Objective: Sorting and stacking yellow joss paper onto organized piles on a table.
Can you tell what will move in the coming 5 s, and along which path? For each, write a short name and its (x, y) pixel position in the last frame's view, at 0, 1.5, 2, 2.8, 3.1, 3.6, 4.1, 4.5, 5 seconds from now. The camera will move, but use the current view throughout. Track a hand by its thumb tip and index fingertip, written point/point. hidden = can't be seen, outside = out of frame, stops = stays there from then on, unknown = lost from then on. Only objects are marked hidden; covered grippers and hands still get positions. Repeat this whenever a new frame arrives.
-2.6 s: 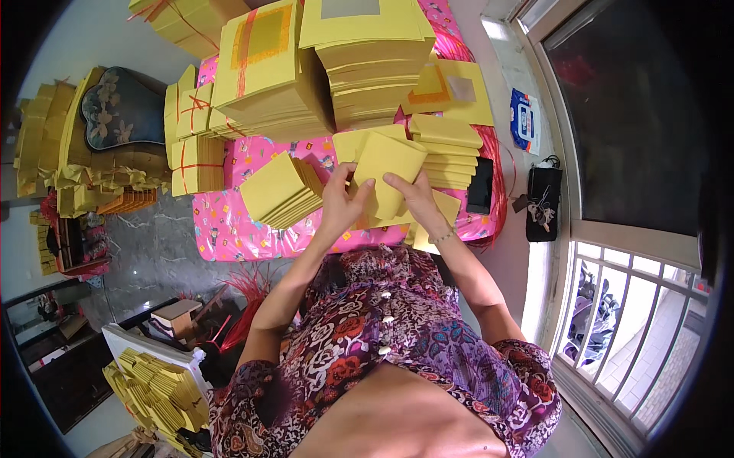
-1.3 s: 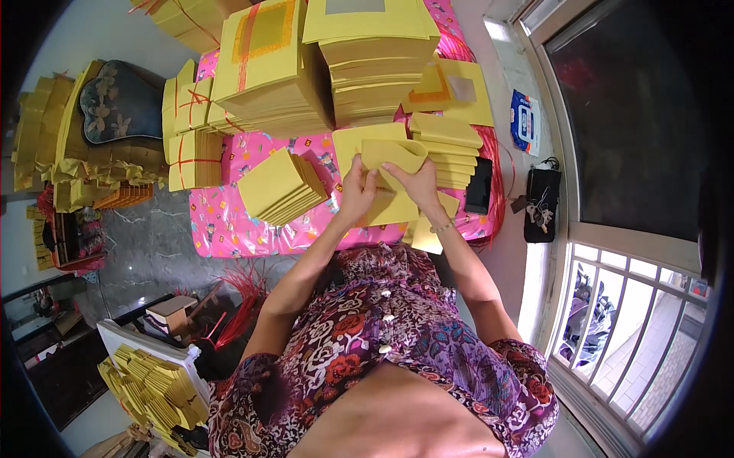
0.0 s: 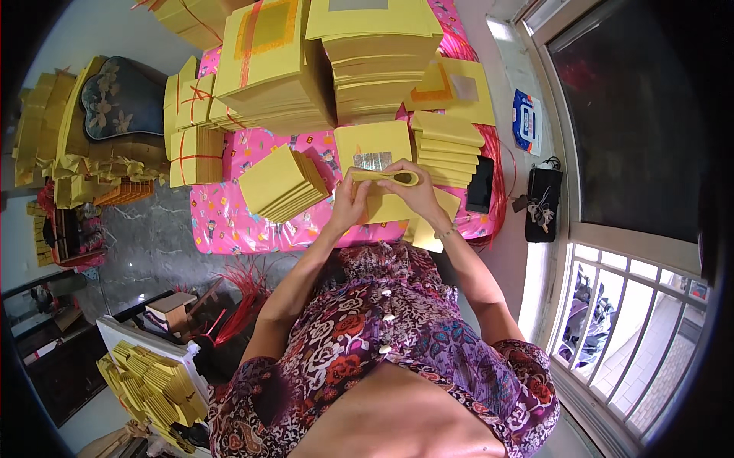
folded yellow joss paper: (384, 180) (368, 193) (363, 180) (366, 210) (378, 170) (380, 176) (387, 180) (382, 158) hidden
folded yellow joss paper: (436, 220) (436, 220) (436, 220) (436, 220) (436, 220) (436, 220) (454, 218) (406, 196) (389, 173)
left hand: (368, 181)/(368, 175) (351, 188)/(355, 171) (346, 180)/(348, 163) (352, 204)/(355, 193) (358, 164)/(355, 156) (360, 166)/(363, 144) (368, 164)/(373, 138) (405, 197)/(404, 168) (385, 187)/(381, 182)
right hand: (380, 184)/(388, 174) (387, 193)/(384, 206) (381, 210)/(379, 215) (402, 190)/(401, 195) (413, 183)/(413, 187) (454, 207)/(462, 206) (454, 216)/(459, 205) (418, 192)/(412, 179) (411, 172)/(420, 155)

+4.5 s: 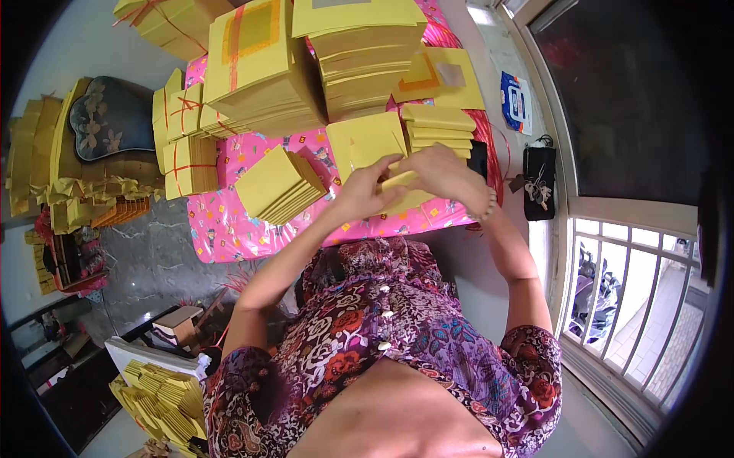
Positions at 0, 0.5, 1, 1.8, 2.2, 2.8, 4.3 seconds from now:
folded yellow joss paper: (399, 181) (378, 163) (381, 169) (388, 182) stops
folded yellow joss paper: (438, 117) (438, 117) (438, 117) (438, 117) (424, 117) (434, 104) (380, 169)
left hand: (400, 188)/(397, 159) (380, 180)/(375, 176) (377, 191)/(359, 177) (405, 158)/(400, 137) (405, 130)/(399, 110) (414, 101)/(399, 97) (355, 174)/(358, 160)
right hand: (413, 182)/(405, 170) (404, 163)/(411, 145) (398, 170)/(408, 147) (439, 133)/(429, 108) (428, 136)/(423, 119) (445, 133)/(442, 113) (396, 173)/(399, 154)

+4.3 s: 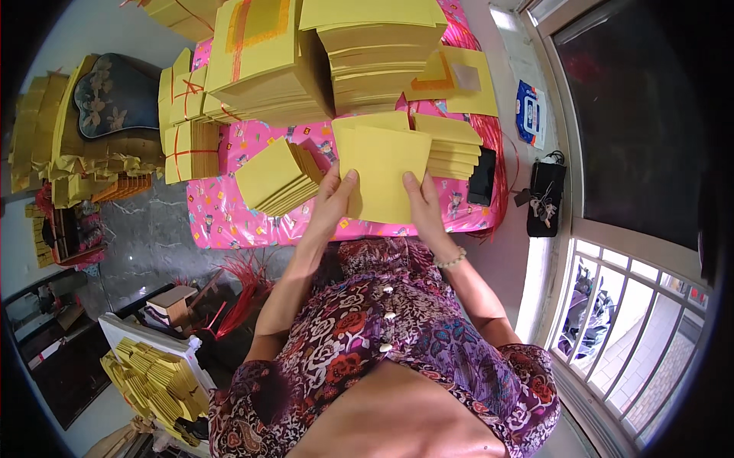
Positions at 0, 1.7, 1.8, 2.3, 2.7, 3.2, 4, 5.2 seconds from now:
folded yellow joss paper: (384, 174) (393, 171) (401, 165) (404, 164) (395, 173) (392, 173) stops
stack of folded yellow joss paper: (451, 148) (451, 148) (451, 148) (451, 148) (451, 148) (451, 148) (451, 148) (449, 114)
left hand: (358, 173)/(363, 158) (373, 176)/(368, 161) (374, 165)/(371, 152) (333, 161)/(333, 151) (379, 194)/(371, 171) (381, 194)/(376, 171) (373, 194)/(370, 171) (385, 188)/(381, 165)
right hand: (400, 177)/(405, 156) (414, 170)/(408, 160) (418, 171)/(421, 150) (418, 191)/(419, 177) (402, 198)/(403, 186) (446, 176)/(451, 178) (443, 177)/(439, 145) (466, 148)/(476, 117)

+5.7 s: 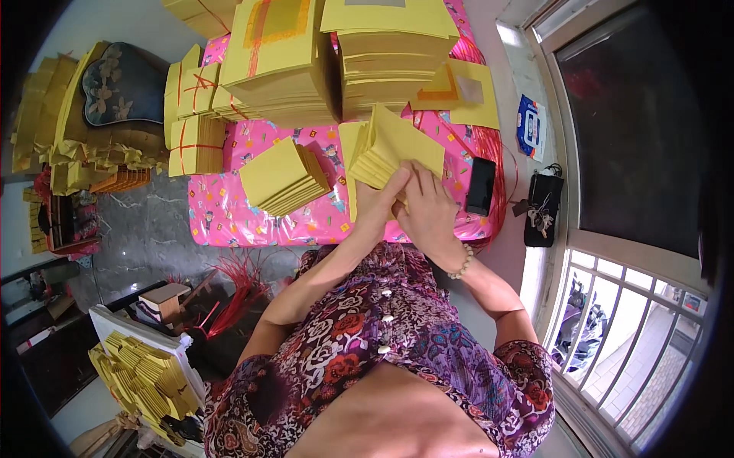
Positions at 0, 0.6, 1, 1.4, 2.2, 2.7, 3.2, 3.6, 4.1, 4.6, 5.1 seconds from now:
stack of folded yellow joss paper: (393, 151) (403, 173) (404, 169) (399, 173) (397, 164) (396, 165) (397, 164) (398, 166) (401, 160) stops
left hand: (404, 169)/(393, 155) (389, 156)/(395, 151) (351, 149)/(351, 155) (398, 172)/(384, 160) (391, 196)/(369, 137) (388, 200)/(363, 140) (379, 124)/(374, 104) (381, 134)/(385, 140) (359, 186)/(359, 182) (361, 183)/(356, 163) (363, 173)/(360, 152)
right hand: (402, 204)/(405, 164) (421, 155)/(418, 151) (427, 151)/(421, 150) (407, 160)/(408, 153) (394, 196)/(425, 147) (385, 201)/(412, 156) (389, 199)/(409, 158) stops

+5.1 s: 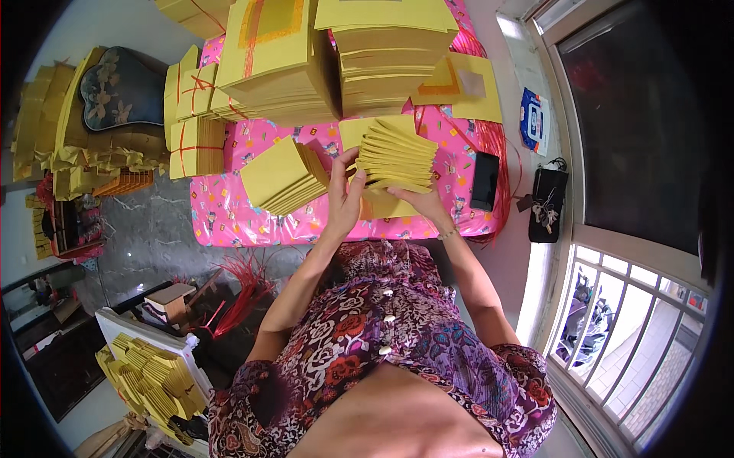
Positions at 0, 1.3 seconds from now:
left hand: (363, 171)/(359, 149) (370, 129)/(370, 132)

